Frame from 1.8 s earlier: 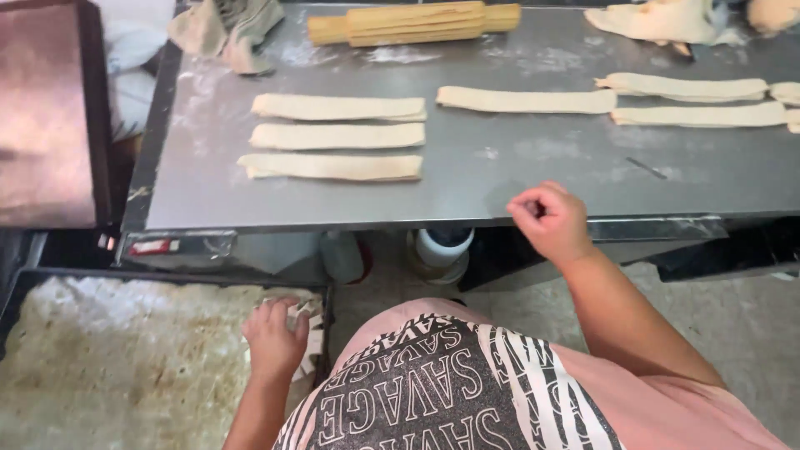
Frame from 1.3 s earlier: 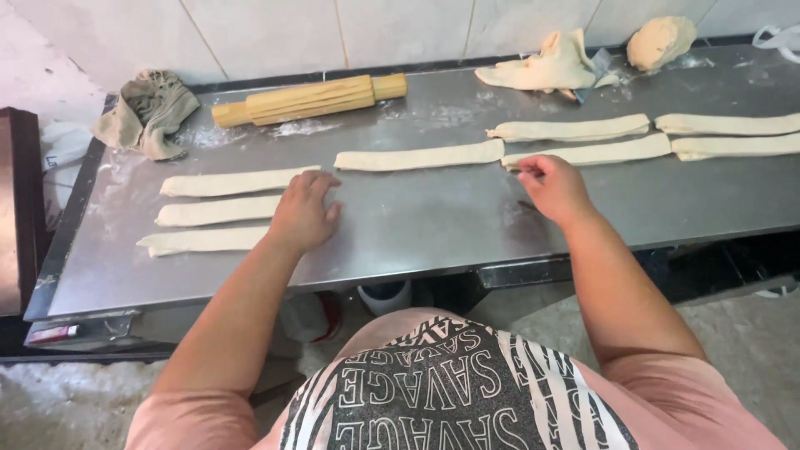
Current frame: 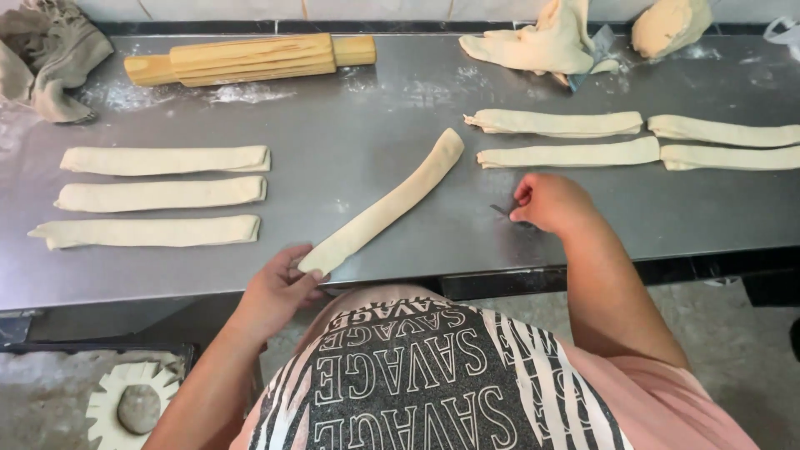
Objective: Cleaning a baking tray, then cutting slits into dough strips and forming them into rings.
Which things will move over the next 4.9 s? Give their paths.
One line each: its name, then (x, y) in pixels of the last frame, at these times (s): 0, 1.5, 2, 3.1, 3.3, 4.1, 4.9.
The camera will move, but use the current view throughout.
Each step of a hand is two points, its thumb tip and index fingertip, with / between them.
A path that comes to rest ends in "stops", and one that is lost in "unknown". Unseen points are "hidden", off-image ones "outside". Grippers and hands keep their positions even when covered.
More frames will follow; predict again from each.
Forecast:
small thin metal blade: (502, 211) (324, 281) (337, 278) (371, 249) (383, 237) (401, 213) (427, 198)
left hand: (320, 273)/(313, 250) (294, 280)/(306, 273) (294, 280)/(304, 273) (291, 279)/(301, 274) (290, 278)/(302, 274) (290, 275)/(301, 271) (292, 266)/(295, 264)
right hand: (512, 215)/(520, 199) (338, 297)/(334, 284) (353, 294)/(347, 281) (388, 268)/(379, 257) (401, 260)/(392, 248) (419, 234)/(411, 221) (444, 219)/(434, 210)

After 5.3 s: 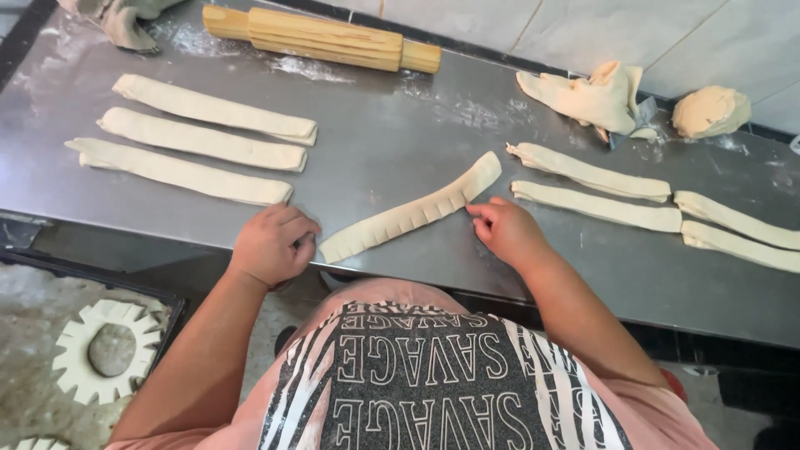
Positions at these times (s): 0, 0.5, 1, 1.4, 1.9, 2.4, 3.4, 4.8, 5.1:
dough strip: (416, 214) (416, 214) (416, 214) (416, 214) (419, 206) (439, 203) outside outside outside
small thin metal blade: (466, 202) (487, 207) (499, 177) (504, 225) (509, 216) stops
left hand: (310, 232)/(314, 231) (309, 230)/(312, 230) (308, 230)/(311, 228) (311, 228)/(310, 227) (344, 251)/(326, 237) (365, 240)/(354, 233) outside outside outside
right hand: (478, 223)/(470, 211) (502, 221)/(492, 210) (507, 201)/(501, 189) (521, 237)/(514, 226) (500, 175)/(506, 172) (479, 173)/(491, 159) outside outside outside

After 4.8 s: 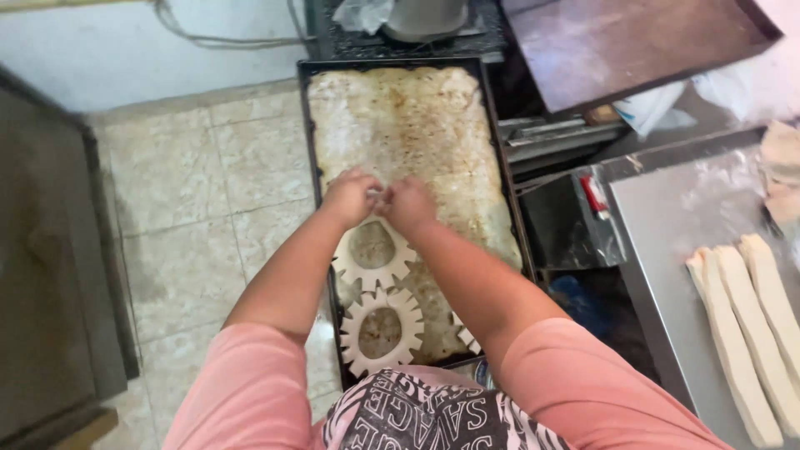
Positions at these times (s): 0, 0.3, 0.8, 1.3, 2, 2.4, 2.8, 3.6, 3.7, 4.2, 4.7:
dough strip: (734, 347) (734, 347) (734, 347) (725, 355) outside outside outside outside outside outside outside
left hand: (377, 197)/(379, 189) (359, 254)/(362, 249) (620, 292)/(620, 276) (690, 264)/(668, 245) outside outside outside outside outside outside outside
right hand: (377, 208)/(388, 200) (515, 277)/(520, 277) outside (755, 449)/outside outside outside outside outside outside outside outside

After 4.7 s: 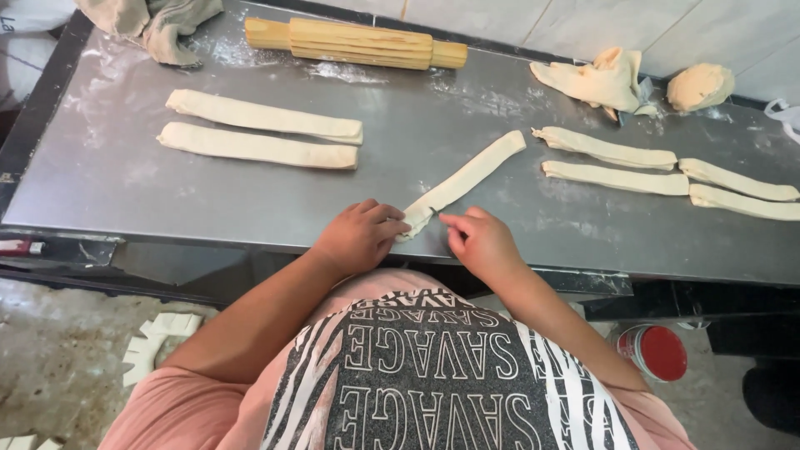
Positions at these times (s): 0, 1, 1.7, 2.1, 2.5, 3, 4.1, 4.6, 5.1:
dough strip: (462, 181) (470, 182) (471, 185) (472, 184) (474, 183) (471, 185) (469, 188) (467, 184) (489, 187)
small thin metal blade: (435, 211) (461, 213) (473, 197) (481, 193) (496, 188) (504, 163) (526, 194) (532, 212) hidden
left hand: (393, 236)/(400, 231) (390, 230)/(401, 227) (387, 229)/(402, 225) (387, 228)/(404, 225) (388, 227)/(403, 226) (387, 226)/(401, 223) (389, 223)/(393, 220) (416, 226)/(395, 226) (439, 240)/(428, 234)
right hand: (451, 234)/(442, 224) (477, 227)/(469, 218) (489, 212)/(481, 204) (499, 213)/(491, 205) (514, 200)/(505, 191) (519, 182)/(511, 173) (547, 203)/(538, 195) (520, 147)/(524, 136) (509, 152)/(527, 138)

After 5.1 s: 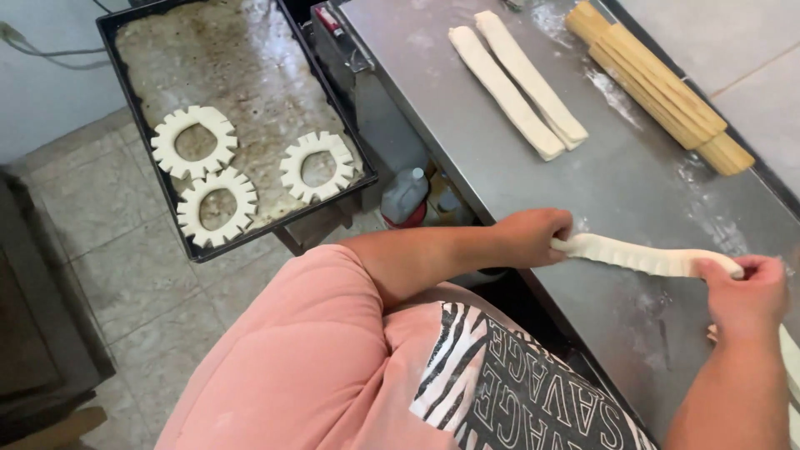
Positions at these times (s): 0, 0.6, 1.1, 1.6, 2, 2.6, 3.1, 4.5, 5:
dough strip: (648, 260) (344, 128) (265, 135) (282, 114) (291, 119) (288, 122) (281, 108) stops
dough strip: (505, 94) (505, 94) (505, 94) (505, 94) (505, 94) (505, 94) (505, 94) (620, 226) (615, 226)
left hand: (557, 253)/(554, 240) (272, 93)/(263, 73) (227, 91)/(224, 80) (289, 82)/(287, 73) (304, 88)/(311, 89) (301, 80)/(308, 81) (310, 14)/(308, 6) (548, 200)/(542, 186) (515, 210)/(534, 193)
right hand: (697, 260)/(731, 265) (416, 120)/(437, 109) (302, 115)/(316, 105) (298, 90)/(301, 82) (299, 84)/(300, 82) (288, 103)/(295, 87) (406, 107)/(402, 99) (701, 294)/(730, 297) (650, 356)/(660, 354)

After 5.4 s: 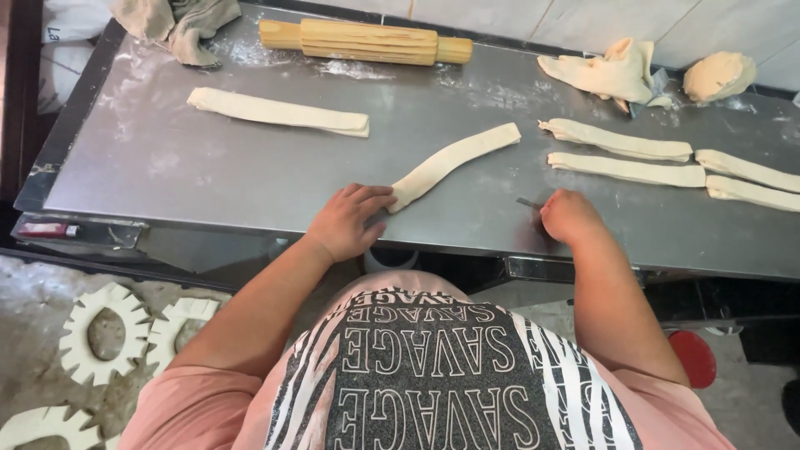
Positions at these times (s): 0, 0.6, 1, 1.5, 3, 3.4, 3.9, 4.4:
small thin metal blade: (529, 204) (536, 196) (542, 192) (407, 192) (434, 193) (448, 189) (459, 157) (475, 170)
left hand: (382, 224)/(391, 201) (374, 213)/(384, 204) stops
right hand: (546, 207)/(549, 211) (545, 212)/(553, 216) (543, 208)/(552, 203) (421, 215)/(411, 196) (451, 209)/(440, 198) (467, 200)/(454, 189) (476, 178)/(465, 166) (488, 184)/(479, 172)

